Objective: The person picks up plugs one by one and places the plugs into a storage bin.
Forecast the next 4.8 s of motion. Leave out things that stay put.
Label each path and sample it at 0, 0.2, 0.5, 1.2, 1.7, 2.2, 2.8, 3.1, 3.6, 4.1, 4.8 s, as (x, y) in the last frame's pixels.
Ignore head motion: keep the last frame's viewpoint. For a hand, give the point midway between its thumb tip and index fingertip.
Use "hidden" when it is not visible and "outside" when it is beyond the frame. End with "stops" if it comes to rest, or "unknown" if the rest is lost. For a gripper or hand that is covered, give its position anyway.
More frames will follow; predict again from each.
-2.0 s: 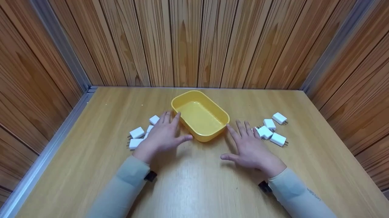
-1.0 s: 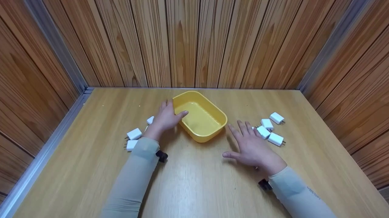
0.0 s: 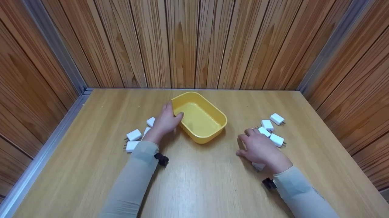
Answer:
white plug adapter: hidden hidden hidden (245, 143) (244, 144) (243, 144) (241, 145) (238, 141) (233, 133) (224, 129) (211, 124)
right hand: (241, 145) (243, 147) (246, 146) (247, 145) (246, 145) (246, 146) (242, 145) (237, 141) (233, 131) (224, 127) (213, 124)

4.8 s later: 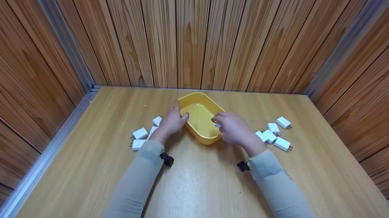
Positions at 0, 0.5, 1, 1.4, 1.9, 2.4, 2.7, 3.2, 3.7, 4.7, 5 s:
white plug adapter: (218, 125) (213, 126) (210, 125) (207, 126) (205, 122) (206, 121) (205, 121) (204, 120) (201, 115) (196, 110) (195, 109)
right hand: (219, 125) (214, 127) (211, 127) (207, 127) (207, 123) (207, 122) (208, 122) (207, 121) (202, 117) (199, 110) (198, 109)

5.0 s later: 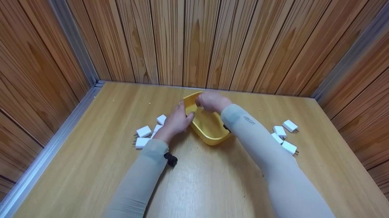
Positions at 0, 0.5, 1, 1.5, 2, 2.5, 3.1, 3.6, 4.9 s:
right hand: (203, 109) (201, 109) (199, 107) (197, 106) (197, 106) (196, 102) (201, 104) (208, 104) (257, 129)

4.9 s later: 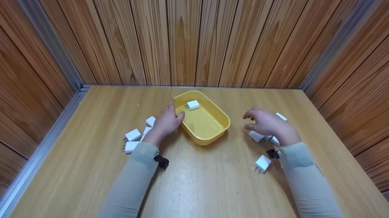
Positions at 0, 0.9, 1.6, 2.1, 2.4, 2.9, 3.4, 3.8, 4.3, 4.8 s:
white plug adapter: (256, 136) (253, 134) (251, 135) (249, 133) (248, 132) (247, 131) (245, 122) (242, 118) (235, 116) (229, 117)
right hand: (247, 124) (253, 136) (253, 137) (248, 135) (246, 135) (245, 132) (243, 122) (241, 117) (233, 115) (227, 117)

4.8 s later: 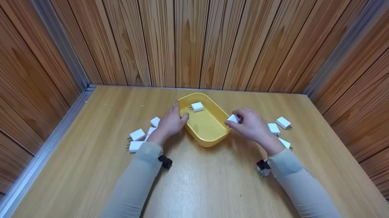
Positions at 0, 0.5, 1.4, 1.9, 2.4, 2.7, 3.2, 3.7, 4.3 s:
white plug adapter: (233, 120) (226, 121) (214, 120) (209, 125) (209, 125) (208, 124) (207, 123) hidden hidden
right hand: (231, 119) (224, 121) (215, 122) (210, 124) (210, 123) (210, 122) (208, 119) (204, 114) (201, 110)

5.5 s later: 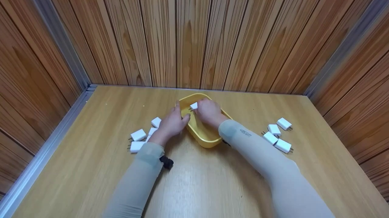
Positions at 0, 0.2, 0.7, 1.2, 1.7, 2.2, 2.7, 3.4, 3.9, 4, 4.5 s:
right hand: (201, 109) (201, 109) (200, 109) (202, 114) (207, 118) (221, 121) (237, 128) (251, 146) (255, 158) (256, 161) (260, 171)

